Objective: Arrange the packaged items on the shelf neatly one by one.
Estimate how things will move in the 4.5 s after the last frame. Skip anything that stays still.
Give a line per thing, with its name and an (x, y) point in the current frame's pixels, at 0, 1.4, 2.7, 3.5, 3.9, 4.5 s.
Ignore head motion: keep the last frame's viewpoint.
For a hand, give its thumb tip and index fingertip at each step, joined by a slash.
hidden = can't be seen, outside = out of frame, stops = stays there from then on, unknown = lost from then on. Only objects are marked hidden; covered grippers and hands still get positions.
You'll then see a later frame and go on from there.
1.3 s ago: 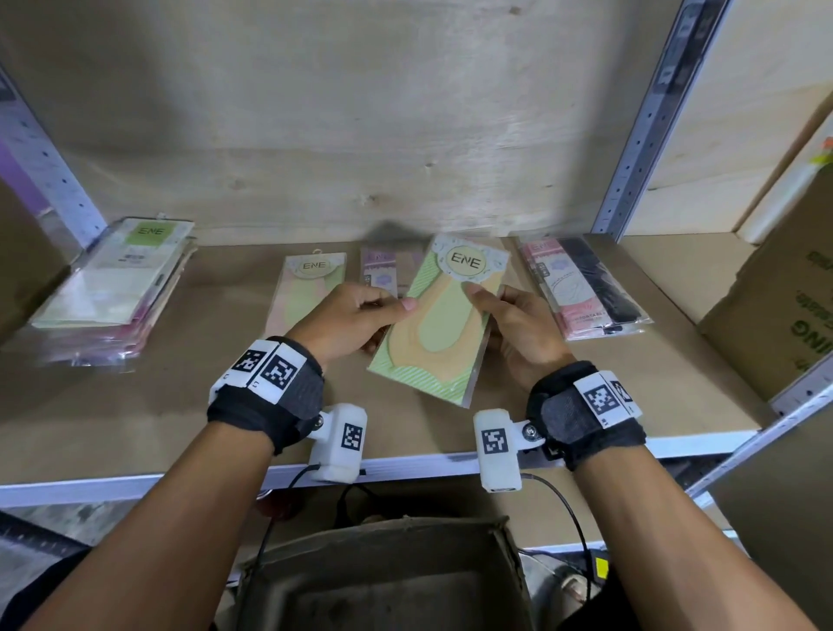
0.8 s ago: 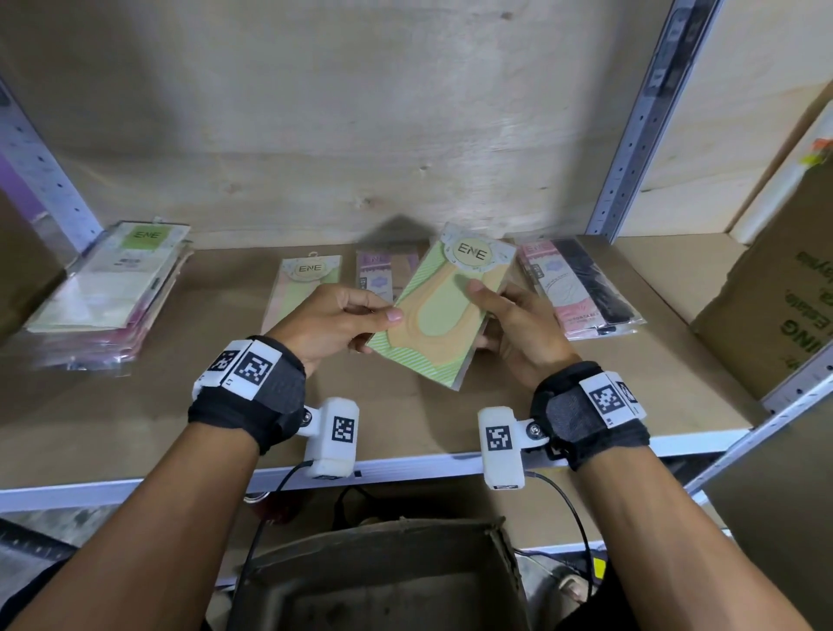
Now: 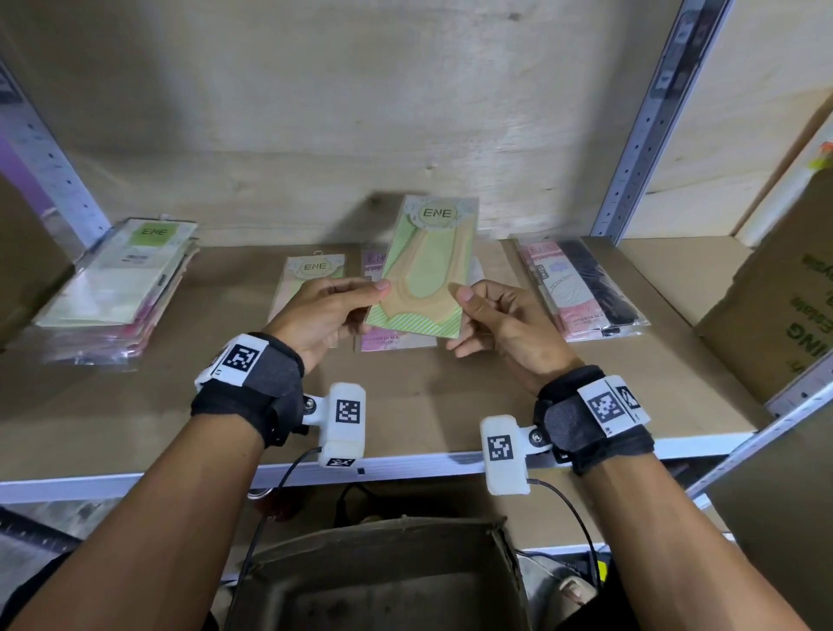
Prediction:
green packet of beige liner socks: (424, 267) (291, 302) (269, 329) stops
green packet of white liner socks: (120, 272) (120, 272) (155, 281) (336, 330) (349, 377) (354, 374)
left hand: (388, 287)/(390, 292) (268, 337)/(262, 335) (92, 268)/(100, 305) (288, 301)/(296, 297) (305, 264)/(312, 279) (327, 269)/(340, 289)
right hand: (458, 292)/(455, 316) (317, 327)/(338, 312) (174, 294)/(174, 282) (358, 282)/(358, 310) (355, 303)/(367, 318) (369, 282)/(373, 301)

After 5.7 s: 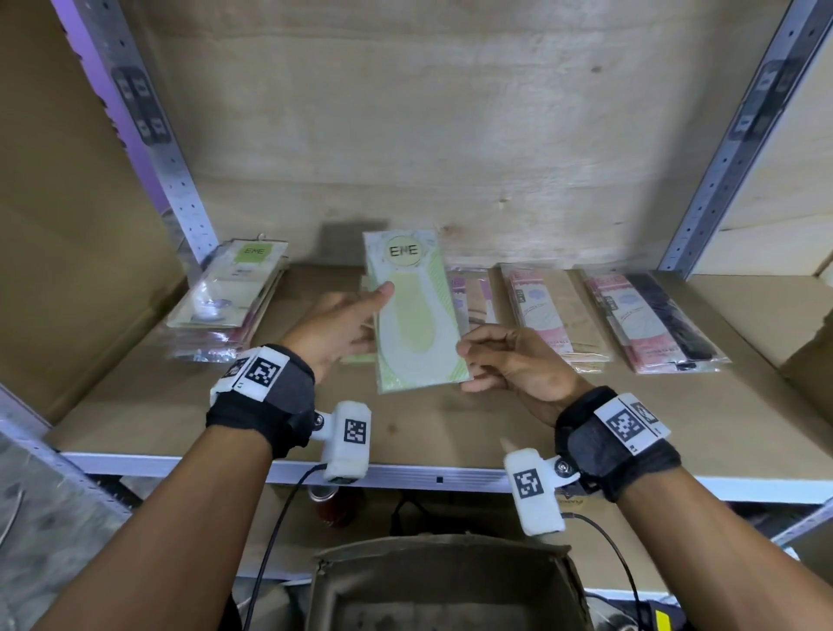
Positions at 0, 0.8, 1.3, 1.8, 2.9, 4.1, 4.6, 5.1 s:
green packet of white liner socks: (414, 310) (420, 292) (418, 297) (385, 296) (366, 319) stops
green packet of grey liner socks: (230, 282) (230, 282) (230, 282) (230, 282) (232, 277) (396, 310) (471, 282) (486, 280)
left hand: (389, 286)/(395, 304) (380, 266)/(385, 323) (372, 271)/(376, 322) (371, 324)/(354, 312) (219, 289)/(202, 287) (393, 294)/(398, 285) (436, 270)/(427, 299) (452, 255)/(458, 309)
right hand: (457, 353)/(457, 351) (464, 313)/(456, 339) (458, 314)/(447, 351) (408, 324)/(423, 331) (311, 300)/(306, 299) (425, 289)/(434, 310) (519, 268)/(509, 312) (536, 270)/(502, 295)

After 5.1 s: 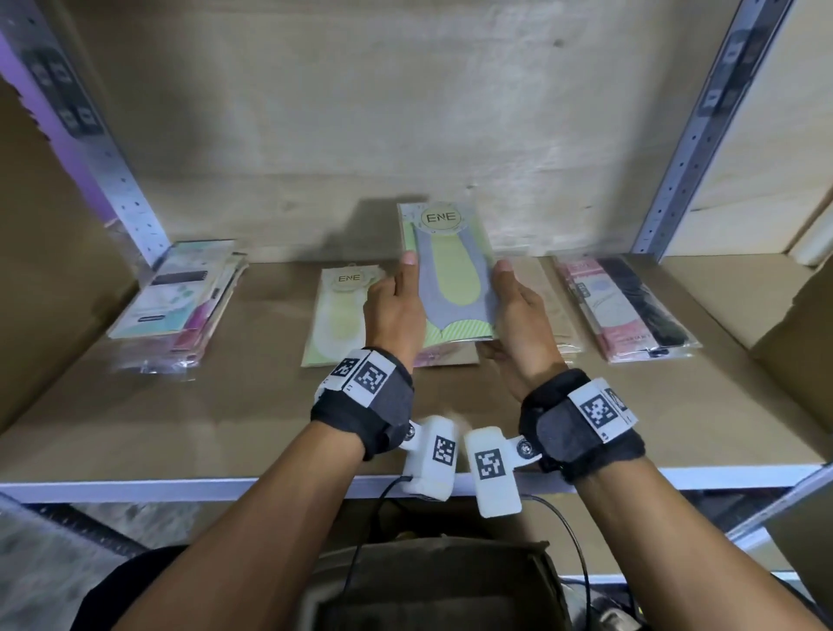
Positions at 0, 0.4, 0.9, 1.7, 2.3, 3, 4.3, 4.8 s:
green packet of grey liner socks: (449, 273) (438, 270) (436, 269) (425, 320) (384, 311) (326, 301) (316, 326) (316, 326)
blue fishnet stocking packet: (174, 289) (174, 289) (174, 289) (174, 289) (174, 289) (174, 289) (187, 261) (182, 284)
left hand: (410, 248)/(421, 305) (393, 239)/(400, 289) (388, 222)/(383, 285) (398, 237)/(397, 284) (347, 238)/(350, 289) (324, 328)/(304, 316) (190, 269)/(190, 273) (147, 317)/(147, 323)
right hand: (501, 261)/(468, 288) (497, 258)/(471, 310) (485, 264)/(454, 281) (462, 275)/(444, 323) (419, 304)/(435, 336) (361, 324)/(380, 305) (293, 278)/(288, 275) (181, 320)/(190, 319)

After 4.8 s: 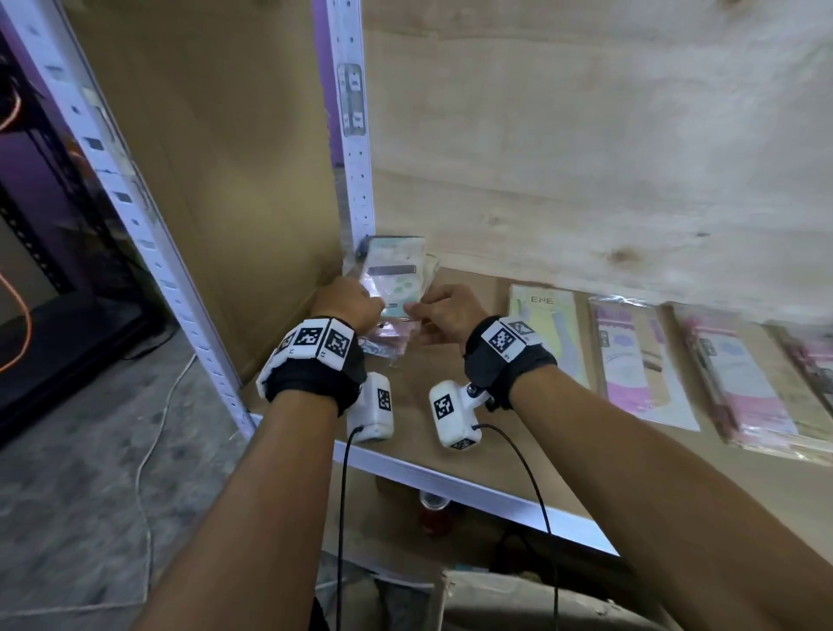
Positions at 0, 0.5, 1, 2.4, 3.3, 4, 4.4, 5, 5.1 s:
blue fishnet stocking packet: (393, 276) (456, 304) (542, 263) (641, 365) (651, 334) (641, 341) (670, 325) (657, 358) (658, 357)
left hand: (378, 302)/(370, 306) (431, 320)/(434, 288) (526, 225)/(522, 241) (568, 267)/(579, 274) (623, 321)/(603, 347) (599, 318)/(588, 350) (634, 359)/(626, 345) (627, 391)/(603, 366) (629, 391)/(603, 363)
right hand: (406, 311)/(415, 312) (504, 303)/(503, 306) (623, 300)/(609, 305) (741, 353)/(773, 403) (682, 368)/(669, 377) (680, 382)/(663, 398) (686, 361)/(699, 370) (670, 398)/(695, 381) (671, 398)/(696, 380)

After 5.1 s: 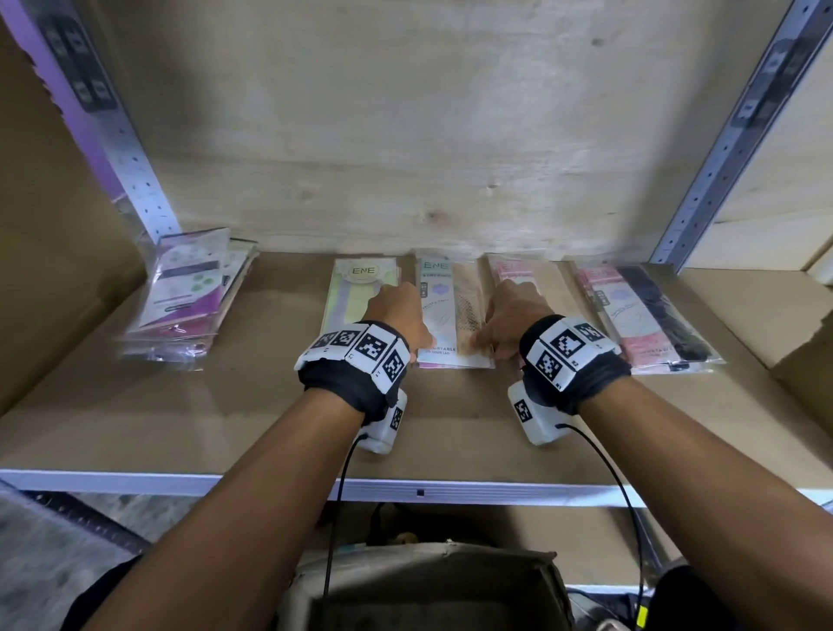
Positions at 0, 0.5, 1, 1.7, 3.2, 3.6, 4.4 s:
blue fishnet stocking packet: (450, 308) (438, 294) stops
purple stocking packet: (184, 281) (184, 281) (176, 283) (219, 289) (452, 340) (466, 338) (463, 343)
left hand: (432, 345)/(413, 322) (396, 283)/(374, 296) (151, 301)/(143, 313) (198, 316)/(196, 286) (374, 241)/(352, 293) (384, 225)/(369, 277) (377, 222)/(366, 277)
right hand: (467, 344)/(492, 322) (460, 301)/(473, 292) (244, 297)/(238, 295) (259, 279)/(253, 266) (478, 285)/(500, 321) (495, 287)/(520, 328) (497, 295)/(526, 340)

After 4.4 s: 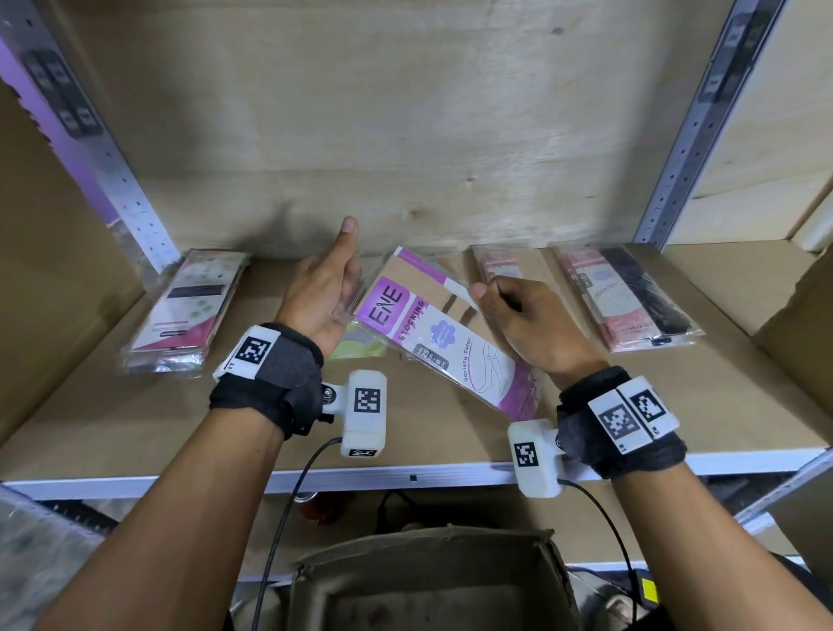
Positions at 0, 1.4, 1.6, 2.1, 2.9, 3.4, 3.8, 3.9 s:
purple stocking packet: (445, 332) (467, 329) (474, 286) (408, 261) (405, 241) (426, 276) (428, 298) (429, 298)
left hand: (352, 222)/(344, 275) (323, 219)/(369, 259) (397, 249)/(419, 293) (380, 244)/(388, 279) (407, 282)/(399, 278) (411, 324)/(402, 313) (410, 338)/(399, 322) (411, 339)/(400, 323)
right hand: (473, 283)/(503, 324) (497, 285)/(516, 323) (512, 269)/(501, 295) (449, 261)/(460, 286) (448, 280)/(454, 276) (451, 316)/(476, 283) (452, 329)/(469, 297) (451, 329)/(467, 300)

